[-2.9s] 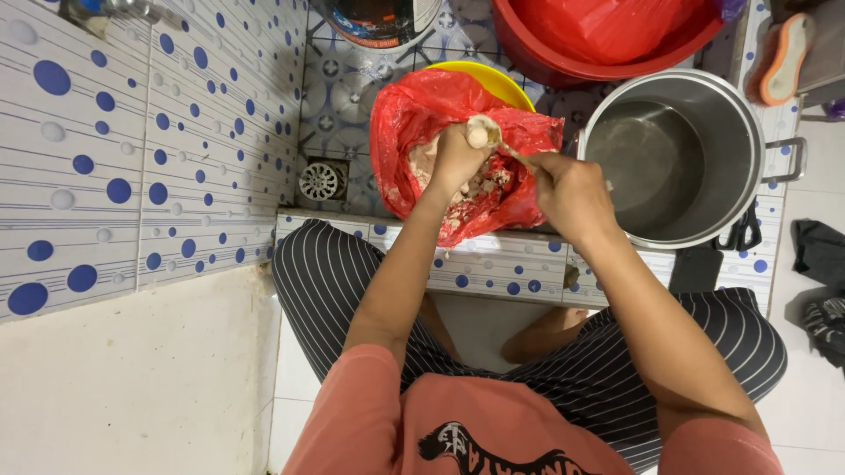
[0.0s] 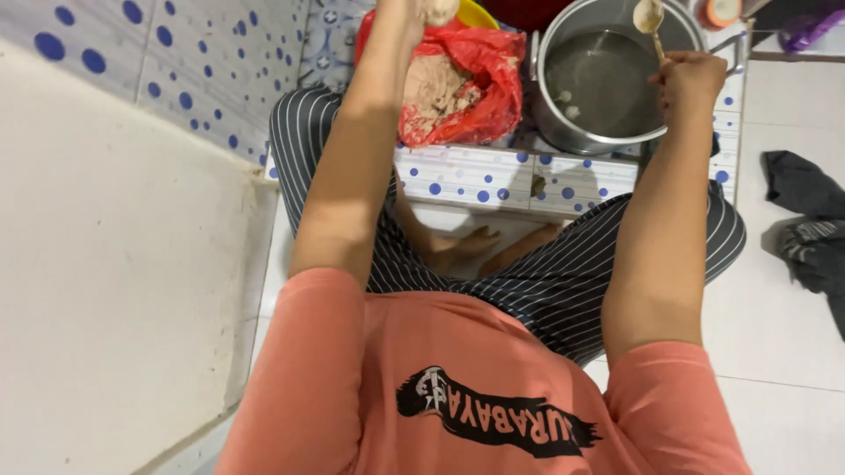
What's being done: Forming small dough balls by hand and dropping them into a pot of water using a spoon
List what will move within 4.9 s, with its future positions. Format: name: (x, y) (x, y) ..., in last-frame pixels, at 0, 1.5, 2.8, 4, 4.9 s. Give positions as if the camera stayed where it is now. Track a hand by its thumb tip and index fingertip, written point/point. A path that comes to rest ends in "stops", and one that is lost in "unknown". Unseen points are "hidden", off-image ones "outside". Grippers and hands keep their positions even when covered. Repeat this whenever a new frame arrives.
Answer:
gold spoon: (655, 36) outside outside (438, 12) (601, 48)
handful of beige dough: (437, 11) (431, 33) (430, 40) (426, 51) (422, 61)
small dough ball: hidden (427, 16) (425, 32) (421, 37) (586, 26)
left hand: outside (452, 27)/(443, 22) (453, 44)/(442, 34) (450, 52)/(442, 42) (433, 75)/(430, 71)
right hand: (662, 69)/(657, 58) (566, 7)/(562, 6) outside (470, 37)/(460, 27) (617, 69)/(611, 64)

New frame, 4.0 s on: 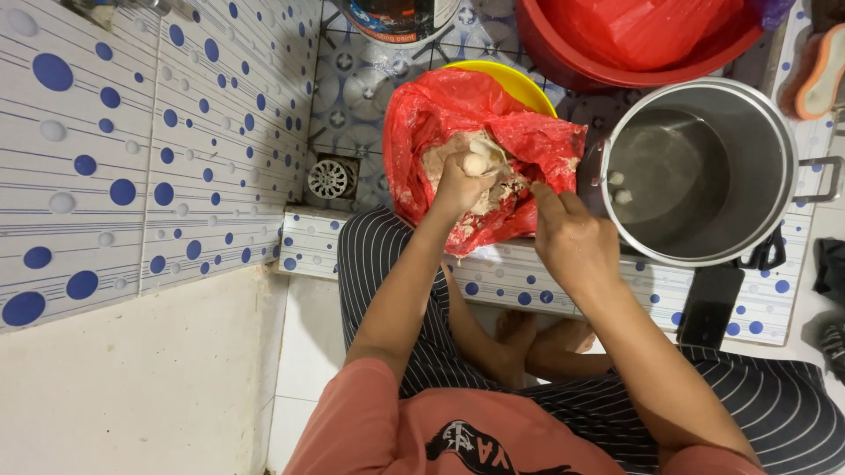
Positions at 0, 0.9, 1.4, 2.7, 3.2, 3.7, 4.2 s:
gold spoon: (507, 169) (669, 161) (653, 176) (514, 184) (537, 170) (618, 138) (617, 135)
handful of beige dough: (477, 172) (464, 160) (462, 160) (471, 144) (453, 146) (468, 153) (470, 160)
small dough ball: (474, 164) (656, 138) (643, 159) (624, 173) stops
left hand: (505, 176)/(495, 164) (475, 175)/(474, 174) (482, 170)/(473, 169) (498, 143)/(493, 132) (480, 139)/(469, 125) (483, 150)/(469, 138) (497, 169)/(484, 150)
right hand: (546, 206)/(533, 192) (687, 190)/(678, 179) (664, 203)/(659, 197) (544, 202)/(533, 192) (565, 190)/(555, 181) (643, 166)/(632, 158) (640, 162)/(629, 159)

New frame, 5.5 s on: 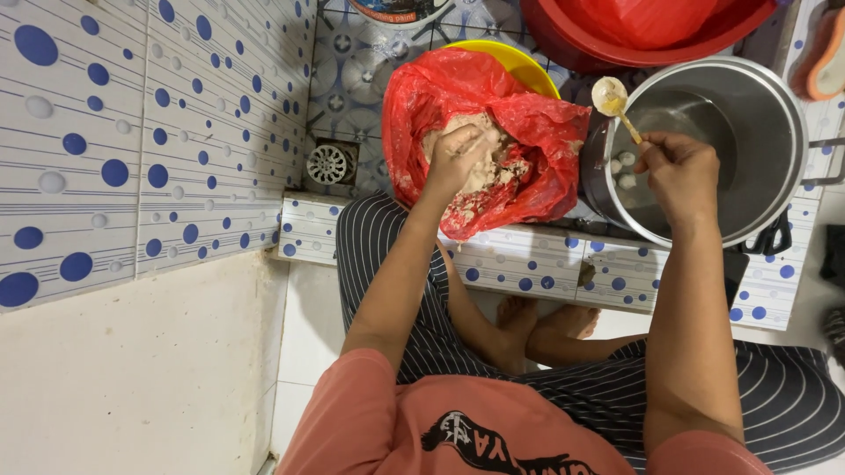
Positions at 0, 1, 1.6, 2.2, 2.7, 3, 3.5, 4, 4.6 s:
gold spoon: (623, 117) (623, 117) (622, 118) (622, 118) (620, 117) (618, 118) (535, 142) (509, 155) (520, 161)
handful of beige dough: (467, 142) (474, 144) (476, 146) (474, 152) (480, 146) (477, 155) (486, 157) (480, 160) (463, 147)
small dough ball: hidden (473, 144) (471, 146) (470, 148) (475, 147) (473, 149) (479, 153) (477, 152) (496, 139)
left hand: (489, 136)/(485, 138) (504, 152)/(495, 137) (488, 137)/(492, 149) (505, 155)/(486, 151) (509, 160)/(498, 134) (506, 158)/(490, 152) (515, 168)/(503, 147) (511, 173)/(506, 154) (482, 165)/(482, 154)
right hand: (646, 145)/(636, 141) (647, 146)/(635, 142) (645, 146)/(633, 143) (645, 145)/(634, 141) (642, 145)/(633, 143) (641, 145)/(631, 142) (574, 181)/(557, 165) (549, 190)/(532, 174) (555, 187)/(541, 179)

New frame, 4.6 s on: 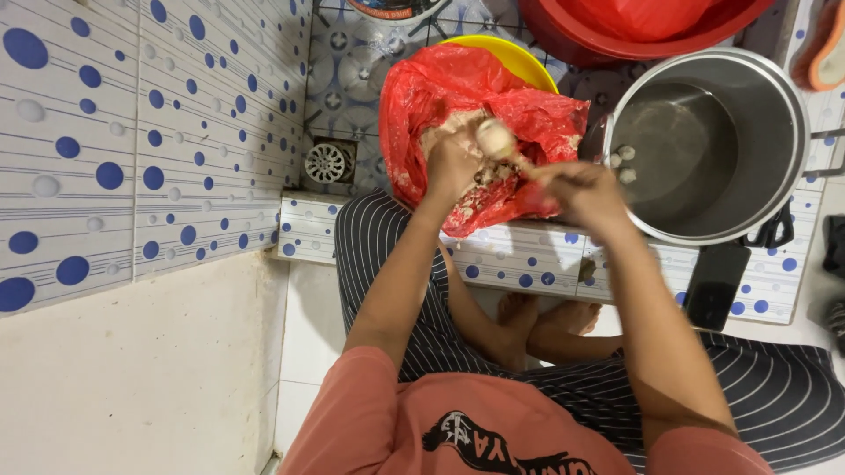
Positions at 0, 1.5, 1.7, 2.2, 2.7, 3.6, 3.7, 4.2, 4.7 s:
gold spoon: (516, 158) (499, 184) (512, 177) (558, 143) (571, 126) stops
handful of beige dough: (459, 145) (468, 153) (481, 147) (453, 138) (486, 149) (494, 157) (493, 156) (492, 153) (484, 160)
small dough ball: (492, 137) (639, 184) stops
left hand: (480, 163)/(479, 152) (471, 118)/(470, 117) (507, 150)/(501, 137) (478, 147)/(460, 134) (518, 146)/(505, 141) (521, 161)/(513, 143) (525, 168)/(515, 147) (514, 158)/(503, 152) (511, 168)/(499, 157)
right hand: (552, 185)/(538, 177) (524, 195)/(515, 188) (530, 191)/(521, 182) (586, 170)/(577, 163) (603, 155)/(594, 147) (593, 159)/(584, 154) stops

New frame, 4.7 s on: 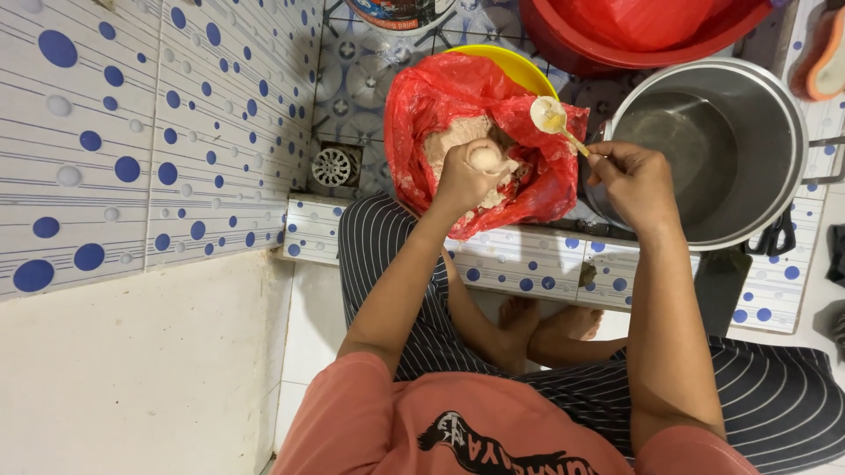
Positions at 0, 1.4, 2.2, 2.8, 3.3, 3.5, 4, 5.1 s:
gold spoon: (565, 132) (511, 170) (658, 174) (557, 148) (519, 176) (562, 150) (700, 78) (683, 88)
handful of beige dough: (486, 162) (473, 156) (463, 150) (462, 141) (486, 149) (448, 134) (476, 144) (497, 156)
small dough ball: (483, 157) (490, 156) (645, 192) stops
left hand: (513, 171)/(500, 160) (492, 162)/(491, 151) (470, 165)/(465, 165) (487, 124)/(479, 124) (512, 152)/(507, 138) (475, 128)/(465, 121) (500, 143)/(494, 134) (524, 168)/(513, 145)
right hand: (593, 163)/(585, 155) (537, 194)/(526, 185) (676, 193)/(666, 188) (591, 173)/(579, 164) (549, 193)/(538, 187) (604, 178)/(592, 164) (698, 123)/(693, 118) (702, 122)/(695, 119)

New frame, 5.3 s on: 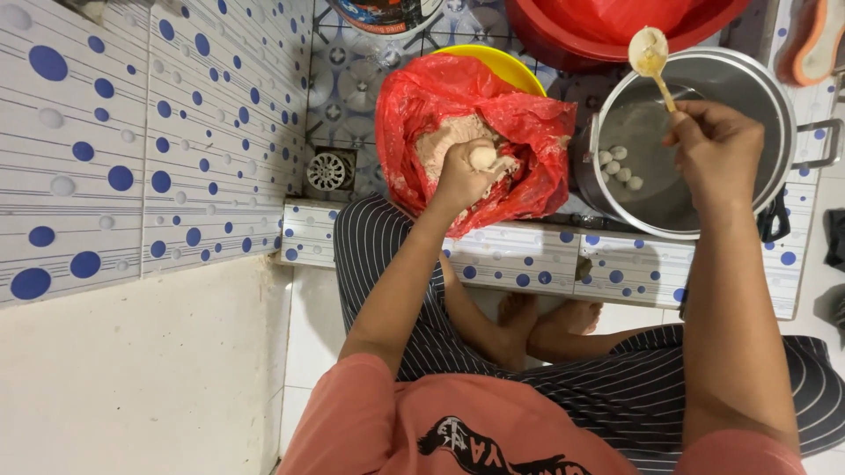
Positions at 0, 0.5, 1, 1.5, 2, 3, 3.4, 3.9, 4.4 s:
gold spoon: (659, 79) (665, 73) (678, 69) (660, 73) (655, 74) (519, 142) (501, 162) (526, 153) (646, 174)
handful of beige dough: (485, 162) (480, 155) (475, 152) (473, 156) (476, 151) (479, 161) (473, 166) (460, 155) (432, 148)
small dough ball: (483, 157) (477, 154) (474, 154) (471, 154) (473, 151) (473, 158) (472, 158) (507, 134) (624, 174)
left hand: (513, 165)/(497, 161) (512, 166)/(504, 144) (507, 151)/(500, 157) (504, 162)/(490, 150) (507, 163)/(495, 138) (507, 174)/(491, 153) (506, 169)/(495, 157) (479, 167)/(476, 160) (457, 159)/(447, 143)
right hand: (678, 114)/(669, 112) (686, 108)/(677, 106) (697, 106)/(686, 102) (680, 109)/(669, 107) (676, 109)/(665, 106) (557, 176)/(543, 160) (539, 193)/(524, 180) (559, 179)/(553, 177) (675, 194)/(660, 183)

